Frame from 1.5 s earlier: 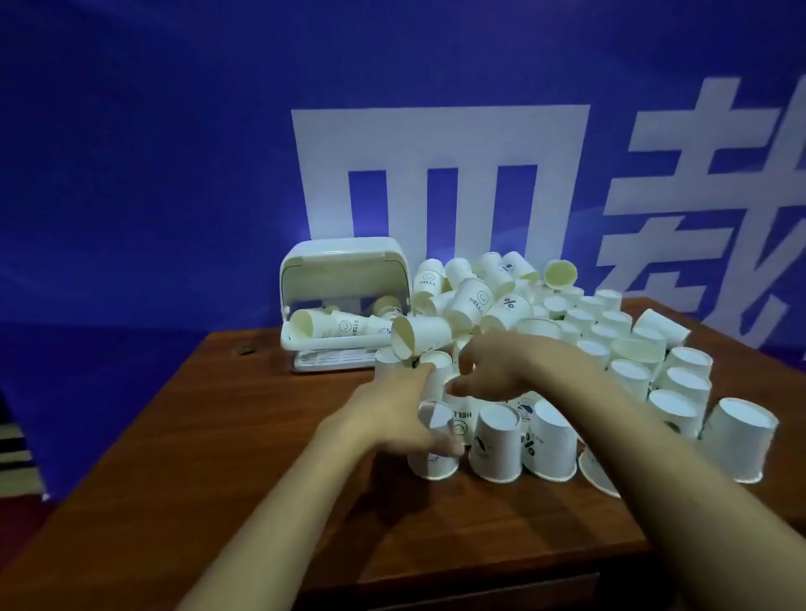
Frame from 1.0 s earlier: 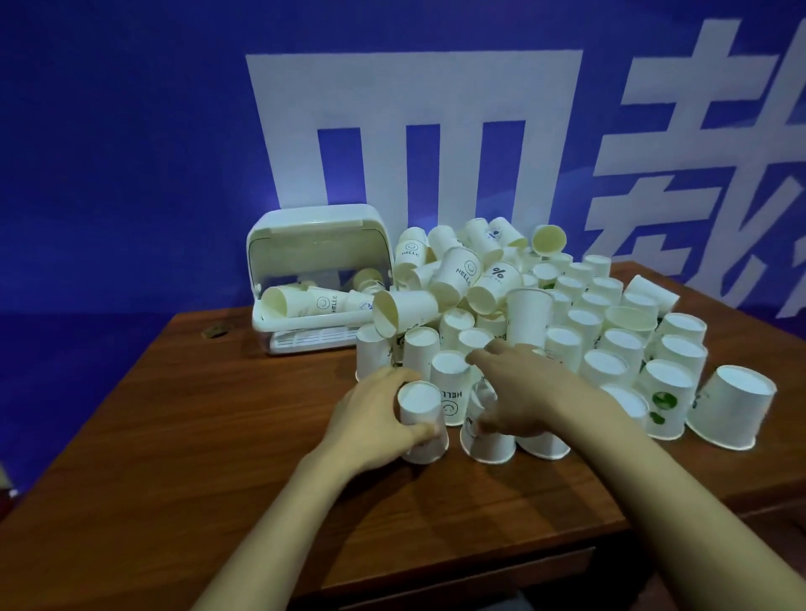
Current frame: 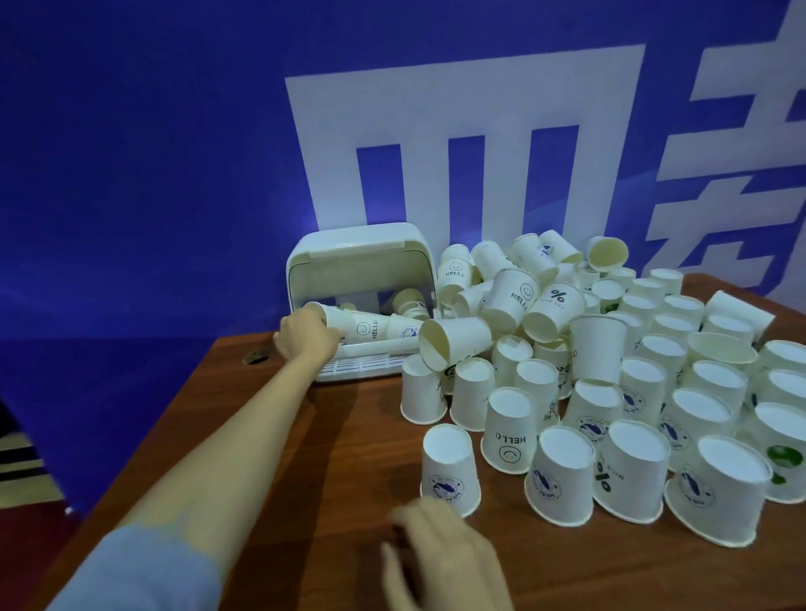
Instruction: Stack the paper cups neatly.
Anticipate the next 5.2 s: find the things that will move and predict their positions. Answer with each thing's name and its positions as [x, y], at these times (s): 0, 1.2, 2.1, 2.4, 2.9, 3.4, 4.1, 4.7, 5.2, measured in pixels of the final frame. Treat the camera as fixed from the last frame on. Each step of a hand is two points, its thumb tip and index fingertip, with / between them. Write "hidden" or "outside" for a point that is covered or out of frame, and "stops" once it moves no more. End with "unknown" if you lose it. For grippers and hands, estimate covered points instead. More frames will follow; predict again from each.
paper cup with green leaf print: [329, 320] [326, 401] [339, 412] [351, 414] [341, 400] stops
white paper cup with blue logo: [404, 328] [412, 331] [349, 390] [344, 385] [336, 378] [332, 380] hidden hidden hidden
crumpled paper cup with blue logo: hidden [325, 322] [325, 322] [325, 322] [333, 323] [339, 299] [336, 349] [345, 354] [332, 359]
left hand: [340, 330]/[323, 330] [400, 331]/[382, 336] [370, 391]/[355, 395] [367, 376]/[360, 394] [310, 320]/[308, 336] [333, 310]/[323, 309] [323, 320]/[322, 331] [345, 328]/[340, 347] [317, 354]/[335, 354]
right hand: [370, 544]/[371, 516] [296, 425]/[319, 398] [314, 419]/[368, 353] [337, 415]/[363, 361] [326, 408]/[360, 352] [323, 412]/[355, 352] [323, 410]/[369, 354] [311, 422]/[374, 351] [322, 412]/[371, 348]

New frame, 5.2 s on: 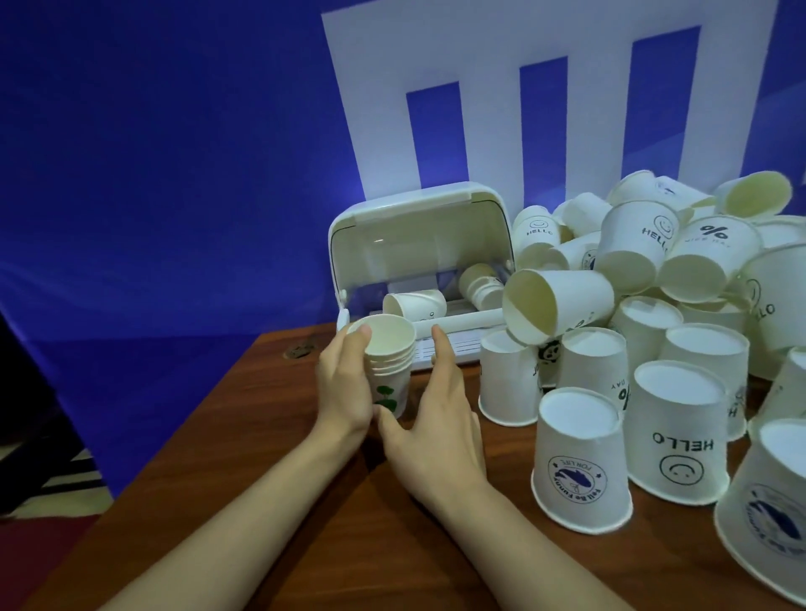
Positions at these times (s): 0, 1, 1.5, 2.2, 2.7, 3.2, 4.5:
paper cup with green leaf print: [390, 388] [353, 371] [367, 371] [375, 380] [373, 376] [372, 375] [385, 389]
crumpled paper cup with blue logo: [384, 336] [358, 334] [374, 336] hidden hidden hidden hidden
HELLO smiley paper cup: [416, 306] [410, 311] [379, 256] [373, 305] [374, 322] [377, 323] hidden
paper cup with blue whale logo: [482, 286] [482, 286] [482, 286] [482, 286] [482, 286] [472, 292] [377, 310]
left hand: [365, 327]/[388, 330] [379, 368]/[340, 353] [392, 372]/[358, 354] [400, 374]/[368, 343] [400, 373]/[368, 350] [397, 371]/[364, 346] [412, 383]/[385, 349]
right hand: [373, 406]/[437, 316] [371, 300]/[405, 286] [413, 236]/[415, 255] [407, 275]/[407, 289] [427, 264]/[451, 269] [457, 309]/[454, 268] [366, 334]/[374, 293]

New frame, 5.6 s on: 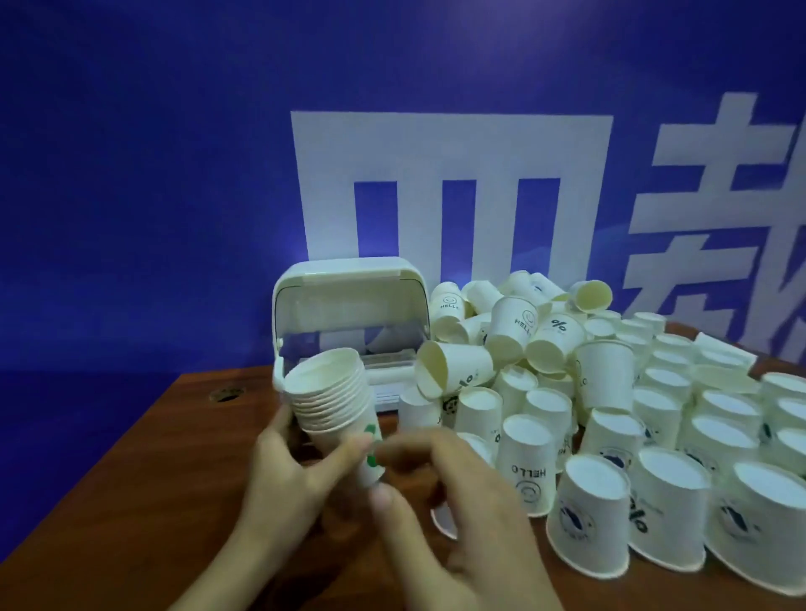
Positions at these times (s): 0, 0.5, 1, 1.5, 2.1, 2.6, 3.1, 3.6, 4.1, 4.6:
paper cup with green leaf print: [349, 443] [538, 610] [536, 606] outside outside outside [498, 547] [502, 591] [496, 580] [494, 573]
paper cup with blue whale logo: [325, 377] [544, 526] [529, 505] [523, 512] hidden hidden hidden hidden hidden hidden
paper cup with blue whale logo: [463, 479] [463, 479] [442, 464] [437, 433] [539, 498] [519, 495] [486, 444] [498, 474] [486, 465] hidden
paper cup with blue whale logo: [589, 515] [589, 515] [589, 515] [589, 515] [589, 515] [589, 515] [600, 524] outside [644, 381] [495, 445]
left hand: [373, 461]/[346, 410] outside/[491, 513] [475, 511]/[433, 461] [443, 478]/[421, 421] [575, 539]/[510, 363] [568, 585]/[503, 468] [518, 527]/[487, 445] [520, 558]/[499, 464] [512, 549]/[494, 466] [504, 531]/[498, 473]
right hand: [374, 506]/[368, 459] [446, 425]/[487, 371] [491, 609]/[545, 563] outside/[531, 553] outside/[531, 565] outside/[624, 541] [604, 529]/[618, 490] [579, 574]/[609, 542] [651, 506]/[721, 419] [528, 472]/[537, 368]

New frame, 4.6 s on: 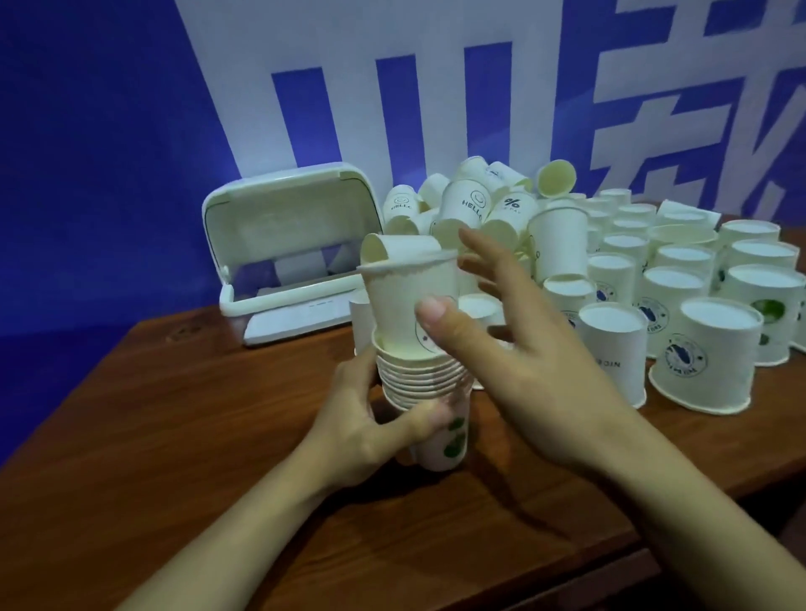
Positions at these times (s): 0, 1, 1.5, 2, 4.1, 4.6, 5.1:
paper cup with green leaf print: [436, 432] [434, 425] [431, 426] [426, 428] [397, 413] stops
paper cup with blue whale logo: [413, 302] [412, 331] hidden hidden hidden hidden hidden
paper cup with percent sign: [613, 353] [599, 370] [401, 247] [405, 289] [387, 321] hidden hidden
HELLO smiley paper cup: [481, 315] [481, 315] [481, 315] [481, 315] [473, 240] [423, 272] [378, 301]
left hand: [441, 393]/[437, 343] [411, 348]/[417, 303] [413, 355]/[413, 324] [412, 358]/[416, 316] [375, 318]/[374, 282] unknown
right hand: [427, 306]/[455, 216] [568, 373]/[582, 280] [404, 300]/[455, 263] [411, 284]/[436, 192] [464, 281]/[512, 217] unknown

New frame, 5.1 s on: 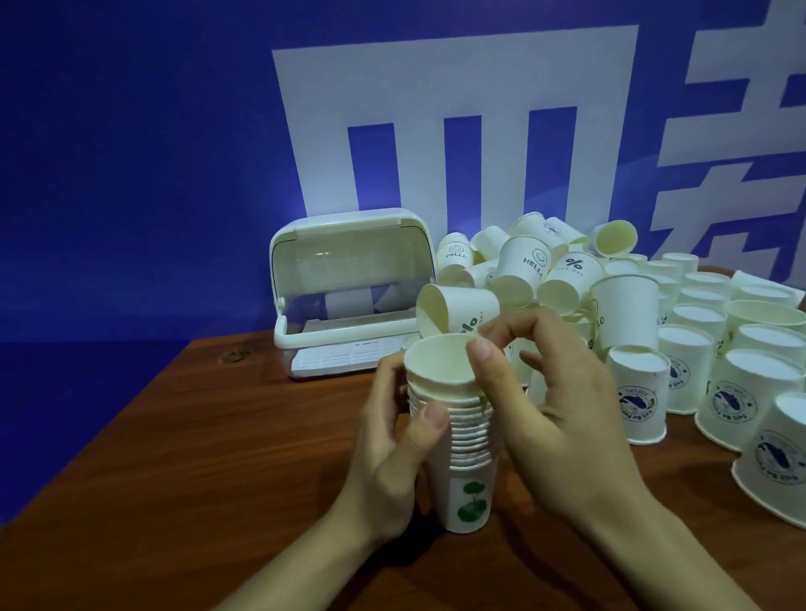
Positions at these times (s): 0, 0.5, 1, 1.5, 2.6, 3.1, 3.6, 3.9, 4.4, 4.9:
paper cup with green leaf print: [462, 494] [459, 487] [460, 479] [438, 459] [288, 389] [293, 383] [294, 391] stops
paper cup with percent sign: [457, 311] [457, 311] [477, 270] [420, 332] [248, 320] [273, 307] [276, 313] stops
white paper cup with black lettering: hidden hidden hidden hidden [423, 377] [428, 388] [436, 333] [380, 348] [392, 378] [416, 397]
paper cup with percent sign: [492, 373] [492, 373] [492, 373] [492, 373] [492, 373] [492, 373] [492, 373] [492, 381] [493, 395] [458, 308]
left hand: [441, 403]/[440, 355] [435, 391]/[431, 341] [441, 393]/[426, 334] [426, 378]/[394, 331] [282, 342]/[227, 332] [293, 385]/[240, 359] [311, 343]/[268, 321] [388, 365]/[325, 328] [403, 387]/[366, 350] [425, 423]/[388, 378]
right hand: [477, 341]/[484, 342] [491, 314]/[493, 290] [466, 289]/[511, 218] [426, 348]/[426, 280] [464, 340]/[464, 315] [429, 394]/[416, 333] [426, 335]/[455, 285] [390, 377]/[422, 362] [459, 377]/[457, 329] [452, 326]/[486, 295]

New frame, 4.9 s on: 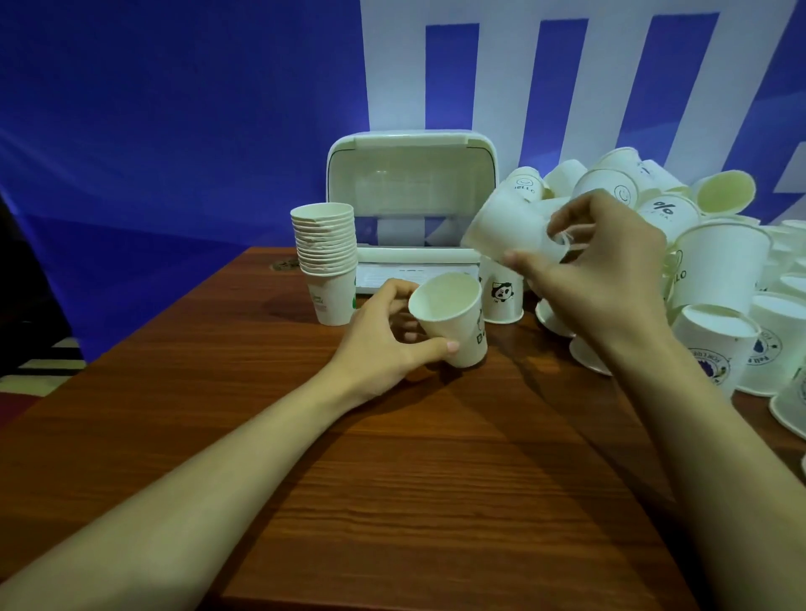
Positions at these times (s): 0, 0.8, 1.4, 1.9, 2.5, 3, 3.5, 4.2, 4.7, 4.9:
white paper cup with black lettering: [451, 320] [451, 338] [450, 337] [447, 336] [445, 337] [449, 338] [452, 337] stops
paper cup with percent sign: [514, 232] [452, 287] [451, 291] hidden hidden hidden hidden hidden hidden hidden
paper cup with panda print: [501, 292] [501, 292] [507, 277] [457, 239] [452, 286] [457, 288] [460, 278] hidden hidden hidden
HELLO smiley paper cup: [604, 191] [604, 191] [604, 191] [604, 191] [604, 191] [587, 222] [584, 218] [461, 243] [462, 272] [465, 272]
left hand: [456, 346]/[426, 299] [458, 340]/[435, 301] [457, 338]/[437, 298] [458, 343]/[429, 300] [453, 347]/[433, 304] [462, 343]/[433, 296] [464, 342]/[443, 290] [467, 346]/[442, 295] stops
right hand: [504, 250]/[549, 221] [517, 251]/[508, 238] [487, 295]/[524, 258] [440, 278]/[462, 250] [436, 294]/[449, 313] [554, 238]/[604, 191] [588, 206]/[644, 159] [480, 247]/[490, 240] [510, 243]/[517, 241] [533, 277]/[550, 238]

